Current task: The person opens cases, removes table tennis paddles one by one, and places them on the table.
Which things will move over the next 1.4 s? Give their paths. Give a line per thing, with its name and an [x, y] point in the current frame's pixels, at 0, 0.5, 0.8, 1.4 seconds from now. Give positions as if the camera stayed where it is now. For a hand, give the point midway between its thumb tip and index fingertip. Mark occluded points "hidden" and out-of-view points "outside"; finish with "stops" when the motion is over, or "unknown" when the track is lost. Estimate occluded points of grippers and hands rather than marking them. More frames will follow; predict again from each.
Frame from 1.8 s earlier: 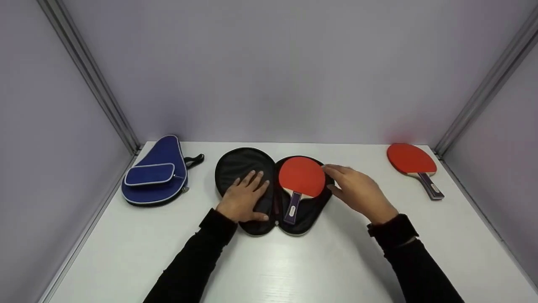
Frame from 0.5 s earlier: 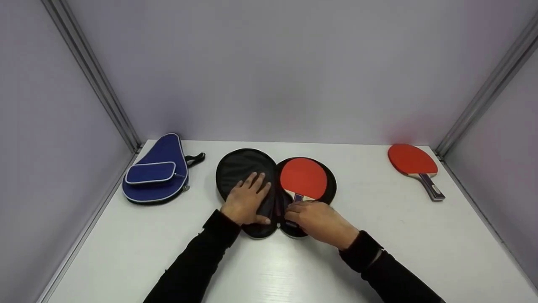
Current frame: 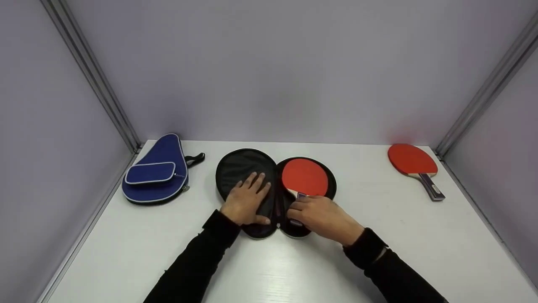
red table tennis paddle: [304, 183] [306, 178] [310, 174] [314, 166]
right hand: [292, 216] [302, 204] [309, 193] [323, 173]

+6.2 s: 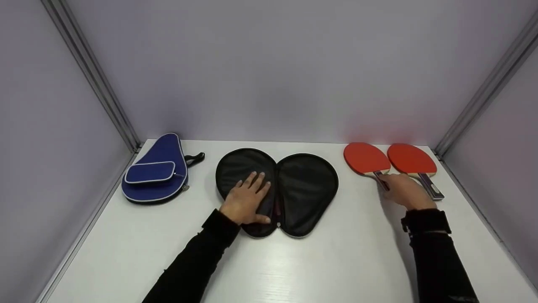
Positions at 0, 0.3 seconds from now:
right hand: [379, 188] [364, 181]

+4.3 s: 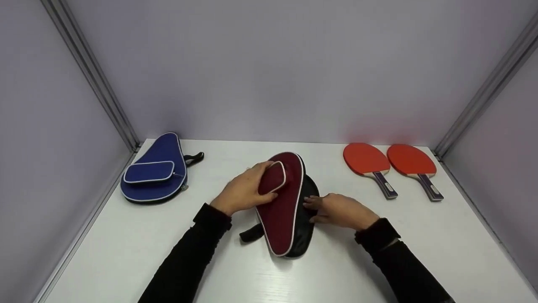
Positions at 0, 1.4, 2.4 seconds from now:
maroon paddle case with black lining: [284, 203] [280, 214] [285, 202]
left hand: [275, 177] [278, 193] [276, 188]
right hand: [308, 212] [290, 229] [291, 231]

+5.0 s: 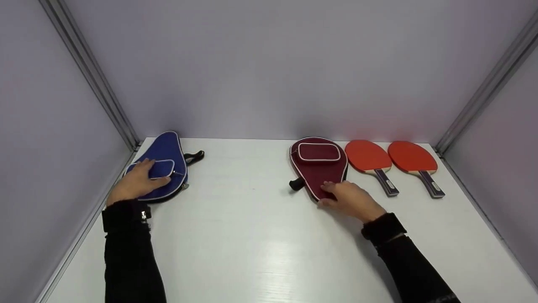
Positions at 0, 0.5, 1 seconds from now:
blue paddle case: [156, 169] [158, 169] [171, 171]

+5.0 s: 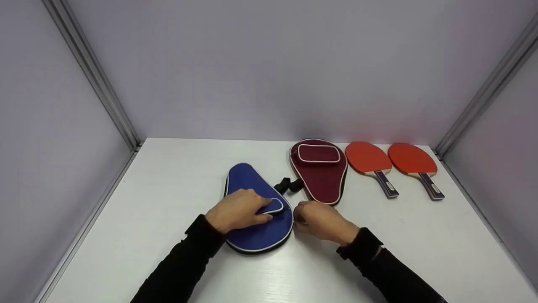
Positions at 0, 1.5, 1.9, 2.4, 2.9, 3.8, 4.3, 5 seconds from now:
blue paddle case: [256, 210] [257, 208] [257, 207] [253, 202] [256, 201] [260, 197] [260, 196] [258, 191]
left hand: [271, 211] [272, 208] [274, 204] [270, 197] [272, 193] [250, 198] [246, 197] [247, 194]
right hand: [301, 221] [299, 217] [299, 216] [291, 228] [298, 217] [309, 206] [311, 206] [306, 209]

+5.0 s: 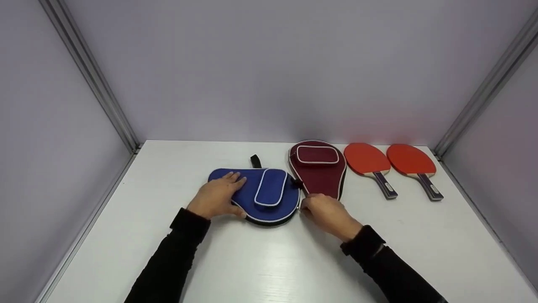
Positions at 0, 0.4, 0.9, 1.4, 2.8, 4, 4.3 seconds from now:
blue paddle case: [257, 193] [257, 190] [257, 190] [259, 191] [271, 217] [268, 207] [268, 207]
left hand: [246, 195] [247, 194] [250, 196] [254, 197] [266, 229] [266, 213] [265, 213]
right hand: [305, 210] [299, 215] [295, 219] [302, 212] [316, 201] [311, 205] [312, 208]

